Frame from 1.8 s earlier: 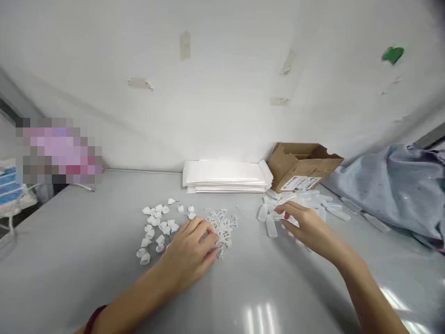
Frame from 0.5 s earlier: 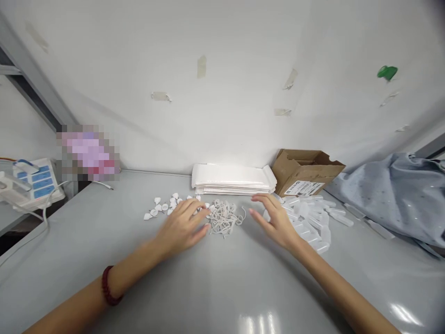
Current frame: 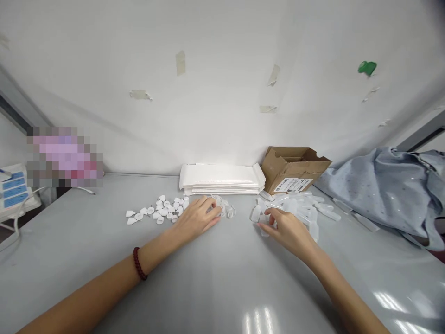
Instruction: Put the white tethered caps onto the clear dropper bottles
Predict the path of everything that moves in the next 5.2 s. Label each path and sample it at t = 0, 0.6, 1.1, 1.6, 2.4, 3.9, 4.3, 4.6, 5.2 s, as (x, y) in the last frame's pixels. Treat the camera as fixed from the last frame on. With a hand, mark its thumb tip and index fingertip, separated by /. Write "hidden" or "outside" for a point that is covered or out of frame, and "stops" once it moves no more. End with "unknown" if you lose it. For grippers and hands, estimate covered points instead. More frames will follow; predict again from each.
clear dropper bottle: (264, 225) (231, 230) (231, 228) (217, 258) (224, 227) (222, 249) (226, 246) (227, 243) (222, 249)
white tethered cap: hidden hidden (211, 217) (198, 210) (203, 210) (215, 231) stops
left hand: (218, 215)/(218, 215) (216, 223)/(216, 221) (214, 208)/(216, 213) (195, 202)/(198, 204) (198, 205)/(202, 208) (206, 234)/(209, 241) (205, 230)/(206, 240) (203, 227)/(205, 238) (209, 246)/(217, 251)
right hand: (263, 223)/(265, 221) (228, 228)/(227, 230) (228, 230)/(228, 230) (216, 263)/(210, 257) (225, 231)/(220, 226) (222, 257)/(216, 245) (224, 253)/(219, 241) (227, 250)/(222, 239) (221, 258)/(218, 239)

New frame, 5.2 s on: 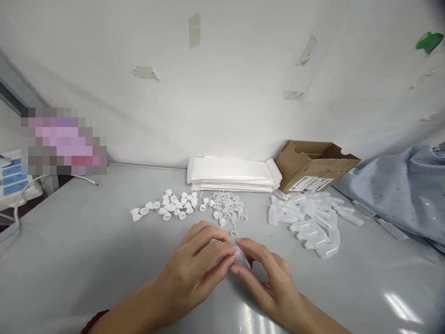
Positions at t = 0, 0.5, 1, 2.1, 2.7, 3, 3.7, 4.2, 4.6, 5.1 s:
clear dropper bottle: (240, 257) (240, 254) (241, 265) (117, 264) stops
clear dropper bottle: hidden hidden (273, 216) (273, 216) (273, 216) (273, 216) (273, 216) (238, 252) (237, 261) (234, 262)
white tethered cap: (233, 238) (239, 233) (236, 233) (133, 231) stops
white tethered cap: hidden hidden hidden hidden hidden hidden (232, 238) (216, 233) (220, 240) (222, 241)
left hand: (225, 252)/(235, 260) (224, 259)/(237, 253) (227, 265)/(239, 258) (119, 276)/(128, 244) (131, 263)/(137, 222) (216, 233)/(220, 230) (226, 247)/(233, 253) (217, 247)/(232, 247) (225, 257)/(238, 254) (229, 256)/(232, 258)
right hand: (238, 267)/(235, 246) (240, 260)/(240, 248) (239, 262)/(238, 248) (232, 245)/(233, 245) (247, 235)/(245, 239) (274, 215)/(272, 219) (269, 214)/(268, 216) (239, 258)/(233, 244) (237, 269)/(230, 252) (235, 272)/(232, 246)

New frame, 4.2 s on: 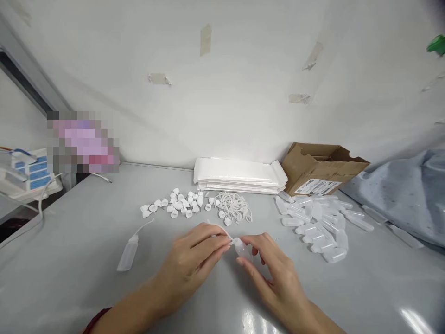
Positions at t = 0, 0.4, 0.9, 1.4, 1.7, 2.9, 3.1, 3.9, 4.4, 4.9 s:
clear dropper bottle: (243, 250) (242, 258) (239, 259) (243, 259) (243, 265) (143, 250) (141, 252) (133, 255) stops
white tethered cap: (222, 229) (226, 236) (227, 238) (240, 229) (242, 230) (152, 223) (152, 225) stops
left hand: (223, 244)/(237, 244) (230, 254)/(243, 251) (234, 253)/(237, 255) (230, 263)/(246, 245) (238, 277)/(249, 248) (139, 265)/(148, 243) (133, 267)/(146, 246) (126, 272)/(149, 232) (215, 232)/(222, 227) (240, 218)/(241, 224)
right hand: (243, 256)/(238, 242) (241, 266)/(235, 249) (240, 269)/(237, 243) (240, 259)/(235, 246) (240, 262)/(237, 251) (240, 248)/(236, 253) (240, 249)/(236, 254) (241, 246)/(237, 254) (275, 222)/(271, 222) (288, 218)/(279, 213)

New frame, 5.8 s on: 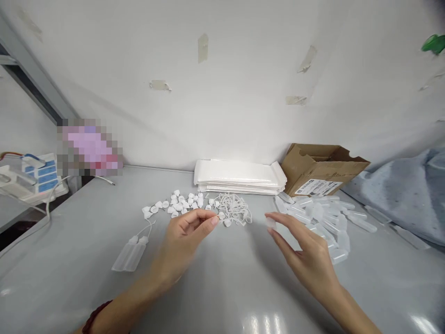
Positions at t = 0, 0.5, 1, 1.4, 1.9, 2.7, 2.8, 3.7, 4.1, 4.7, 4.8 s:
clear dropper bottle: (272, 224) (247, 256) (248, 256) (246, 256) (246, 257) (246, 258) (248, 259) (246, 248) (247, 244) (246, 247) (246, 248)
white tethered cap: (220, 218) (240, 231) (241, 235) (244, 236) (247, 238) (237, 230) (232, 231) (243, 238) (243, 247) (249, 250) (250, 250)
left hand: (217, 216)/(216, 222) (232, 253)/(243, 253) (231, 261)/(247, 262) (232, 259)/(249, 259) (235, 259)/(251, 261) (229, 242)/(236, 243) (227, 235)/(231, 238) (231, 231)/(234, 244) (231, 240)/(233, 253) (233, 239)/(236, 251) (235, 239)/(237, 249)
right hand: (276, 229)/(269, 217) (247, 264)/(245, 242) (249, 264)/(246, 247) (249, 265)/(245, 251) (247, 264)/(243, 252) (247, 265)/(244, 253) (253, 257)/(251, 244) (256, 241)/(254, 239) (255, 243)/(255, 241) (253, 248)/(255, 249) (252, 249)/(256, 252)

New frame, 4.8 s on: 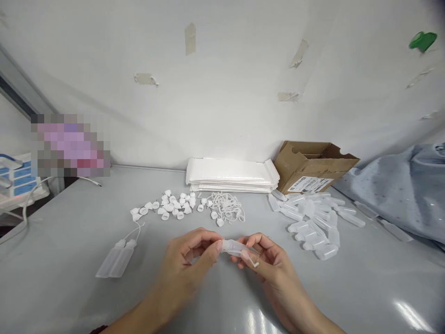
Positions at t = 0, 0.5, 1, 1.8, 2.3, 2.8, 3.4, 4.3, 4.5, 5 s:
clear dropper bottle: (237, 249) (234, 257) (239, 262) (239, 260) (240, 264) (241, 261) (239, 260) (238, 263) (238, 265) (232, 265)
white tethered cap: (241, 250) (236, 242) (243, 250) (241, 246) (247, 250) (248, 250) (249, 249) (243, 245) stops
left hand: (225, 241)/(228, 251) (222, 243)/(227, 248) (231, 275)/(242, 257) (228, 266)/(239, 258) (234, 272)/(239, 260) (230, 271)/(242, 258) (226, 256)/(242, 245) (224, 249)/(233, 249) (228, 253)/(237, 258) (231, 278)/(236, 249)
right hand: (242, 249)/(247, 252) (241, 244)/(242, 258) (247, 242)/(243, 252) (250, 245)/(247, 253) (250, 247)/(249, 257) (251, 247)/(251, 255) (243, 259)/(230, 256) (242, 259)/(227, 257) stops

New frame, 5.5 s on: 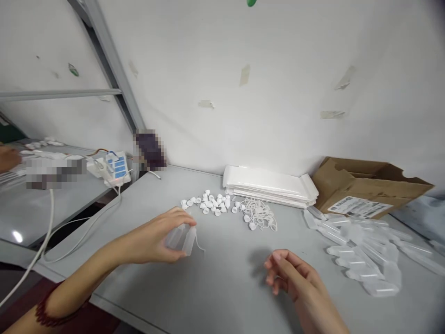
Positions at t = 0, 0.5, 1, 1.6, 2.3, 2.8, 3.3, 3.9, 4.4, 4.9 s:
clear dropper bottle: hidden hidden hidden hidden (347, 253) (343, 249) (327, 237) (273, 261) (271, 261) (269, 262)
white tethered cap: hidden hidden hidden hidden hidden (259, 247) (254, 244) (258, 240) (261, 242) (262, 263)
left hand: (181, 248)/(198, 227) (174, 245)/(193, 227) (177, 249)/(196, 225) (255, 242)/(267, 242) (279, 230)/(284, 238) (246, 249)/(263, 261) (245, 251)/(261, 258) (257, 253)/(270, 256) (255, 237)/(261, 241) (261, 248)/(264, 256)
right hand: (272, 249)/(269, 266) (267, 246)/(269, 265) (274, 244)/(274, 263) (314, 228)/(312, 231) (349, 242)/(336, 240) (344, 252)/(328, 246) (323, 238)/(310, 231) (271, 271)/(266, 252) (272, 269)/(273, 264) (269, 269)/(270, 265)

